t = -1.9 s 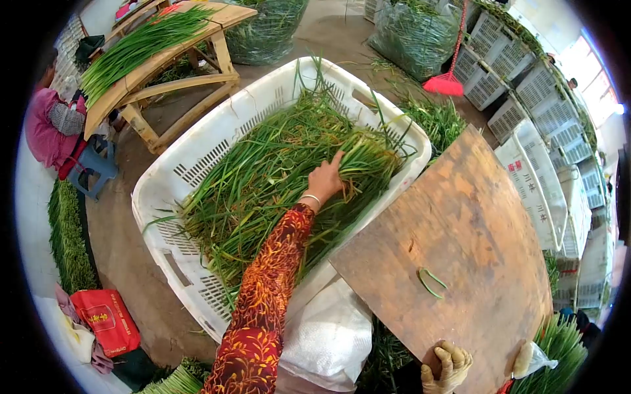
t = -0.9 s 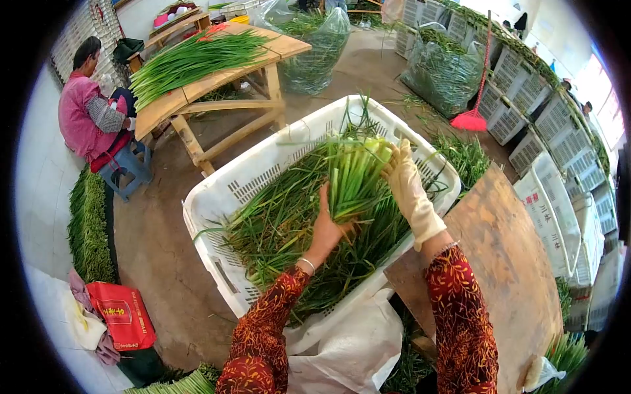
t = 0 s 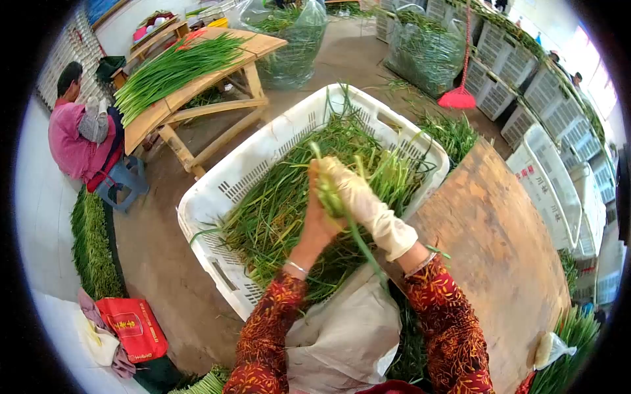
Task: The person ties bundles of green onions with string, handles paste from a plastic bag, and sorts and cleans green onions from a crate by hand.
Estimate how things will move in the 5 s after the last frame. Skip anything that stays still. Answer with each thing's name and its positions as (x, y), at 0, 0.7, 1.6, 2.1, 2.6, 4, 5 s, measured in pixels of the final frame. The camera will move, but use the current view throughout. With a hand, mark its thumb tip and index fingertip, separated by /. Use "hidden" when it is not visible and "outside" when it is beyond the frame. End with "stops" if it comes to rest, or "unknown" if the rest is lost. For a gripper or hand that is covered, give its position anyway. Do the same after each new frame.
bunch of green onions: (350, 197) (327, 200) (330, 157) (423, 67) (527, 299) (512, 318) hidden
left hand: (361, 220)/(318, 167) (328, 203)/(298, 164) (354, 152)/(335, 116) (467, 7)/outside (490, 323)/(512, 331) (542, 287)/(534, 261) unknown
right hand: (324, 163)/(313, 168) (363, 186)/(368, 157) (338, 118)/(333, 110) (482, 126)/(474, 73) (501, 348)/(524, 325) (550, 295)/(530, 286) unknown

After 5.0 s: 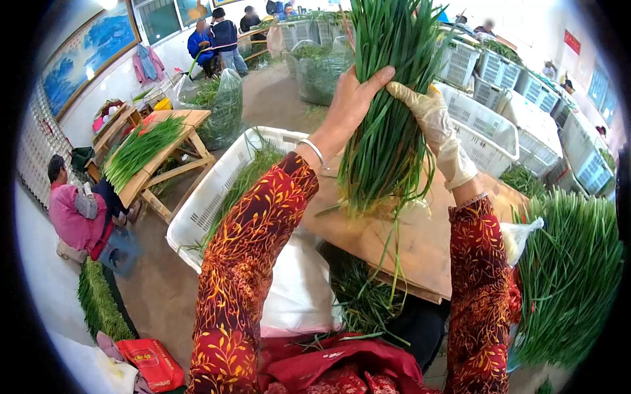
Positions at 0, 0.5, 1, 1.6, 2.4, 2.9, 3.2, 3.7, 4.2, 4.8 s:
bunch of green onions: (389, 113) (384, 110) (382, 129) (300, 131) (300, 128) (292, 168) (291, 168) (263, 171) (276, 144) (256, 163)
left hand: (393, 66)/(385, 63) (387, 60)/(384, 62) (394, 64)/(399, 63) (250, 2)/(264, 14) outside outside outside/(236, 2) (195, 14)/(204, 24) outside/(221, 6) (169, 4)/(176, 11)
right hand: (393, 83)/(396, 72) (381, 81)/(380, 68) (396, 97)/(403, 63) (381, 259)/(374, 251) (487, 126)/(467, 104) (420, 265)/(397, 246) (426, 259)/(395, 239) (435, 329)/(419, 325) (365, 206)/(358, 189) (363, 316)/(362, 317)

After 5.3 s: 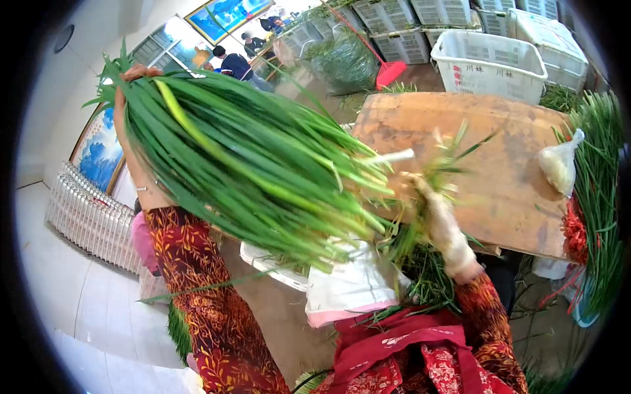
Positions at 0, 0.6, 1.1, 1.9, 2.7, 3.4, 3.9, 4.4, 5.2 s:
bunch of green onions: (251, 158) (283, 164) (280, 174) (243, 175) (246, 183) (230, 147) (251, 157) (245, 150) (242, 140)
left hand: (123, 77)/(131, 77) (156, 84)/(164, 88) (158, 82)/(165, 88) (134, 96)/(140, 101) (114, 99)/(128, 90) (124, 92)/(139, 84) (133, 91)/(142, 88) (137, 92)/(157, 87) (147, 71)/(164, 71)
right hand: (407, 179)/(392, 179) (427, 203)/(381, 190) (397, 260)/(377, 260) (373, 169)/(369, 185) (383, 230)/(363, 217) (416, 173)/(399, 151) (373, 226)/(318, 236) (435, 291)/(440, 287) (415, 269)/(418, 241)

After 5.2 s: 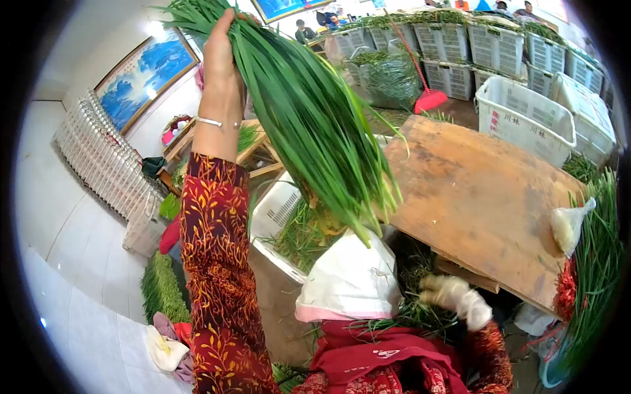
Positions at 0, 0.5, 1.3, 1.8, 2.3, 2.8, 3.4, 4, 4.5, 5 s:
bunch of green onions: (306, 113) (367, 118) (410, 192) (333, 148) (343, 143) (345, 136) (348, 145) (328, 231) (313, 253) (306, 254)
left hand: (234, 12)/(252, 19) (384, 4)/(371, 12) (413, 76)/(413, 69) (255, 54)/(261, 63) (284, 41)/(292, 39) (302, 48)/(304, 51) (286, 45)/(288, 48) (258, 172)/(265, 171) (241, 218)/(250, 219) (231, 224)/(238, 226)
right hand: (423, 283)/(430, 258) (361, 127)/(397, 65) (424, 168)/(416, 146) (431, 273)/(430, 278) (417, 178)/(413, 162) (418, 206)/(420, 184) (445, 212)/(436, 207) (425, 264)/(418, 260) (446, 302)/(452, 287) (390, 284)/(394, 285)

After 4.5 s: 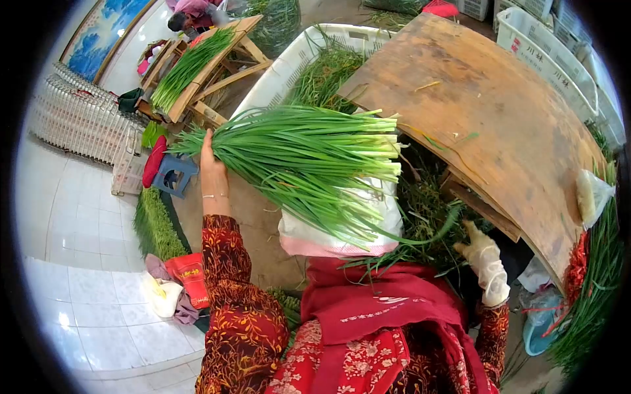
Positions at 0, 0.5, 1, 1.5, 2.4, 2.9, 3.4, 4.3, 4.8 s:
bunch of green onions: (301, 163) (290, 166) (291, 163) (286, 165) (274, 159) (289, 172) (294, 178) (290, 185) (296, 174)
left hand: (209, 128)/(221, 127) (192, 138)/(202, 139) (183, 122)/(192, 122) (184, 117)/(191, 119) (179, 110)/(187, 113) (196, 112)/(200, 119) (203, 110)/(210, 114) (196, 117)/(200, 122) (203, 118)/(210, 123)
right hand: (458, 240)/(467, 223) (398, 209)/(402, 211) (403, 155)/(401, 140) (371, 174)/(375, 166) (325, 111)/(326, 102) (437, 206)/(424, 211) (488, 246)/(474, 248) (414, 130)/(407, 142) (415, 197)/(395, 201)

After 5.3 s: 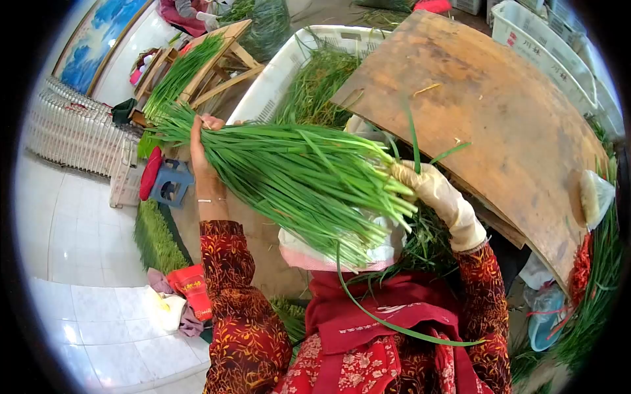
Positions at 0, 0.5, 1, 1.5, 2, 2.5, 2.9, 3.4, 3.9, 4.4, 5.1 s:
bunch of green onions: (301, 175) (302, 181) (297, 171) (306, 183) (300, 181) (299, 177) (294, 180) (302, 181) (296, 181) (239, 118) (277, 67)
left hand: (200, 118)/(206, 125) (211, 143)/(226, 142) (205, 139)/(215, 136) (211, 147)/(225, 141) (210, 161)/(224, 154) (203, 152)/(216, 148) (200, 156)/(212, 154) (209, 158)/(222, 156) (203, 144)/(213, 149) (124, 71)/(144, 61) unknown
right hand: (395, 176)/(389, 188) (408, 202)/(402, 188) (391, 147)/(378, 162) (394, 205)/(379, 208) (416, 203)/(407, 194) (418, 190)/(412, 202) (370, 193)/(368, 187) (418, 218)/(413, 222) (385, 167)/(382, 175) (433, 221)/(438, 209) (414, 198)/(389, 174)

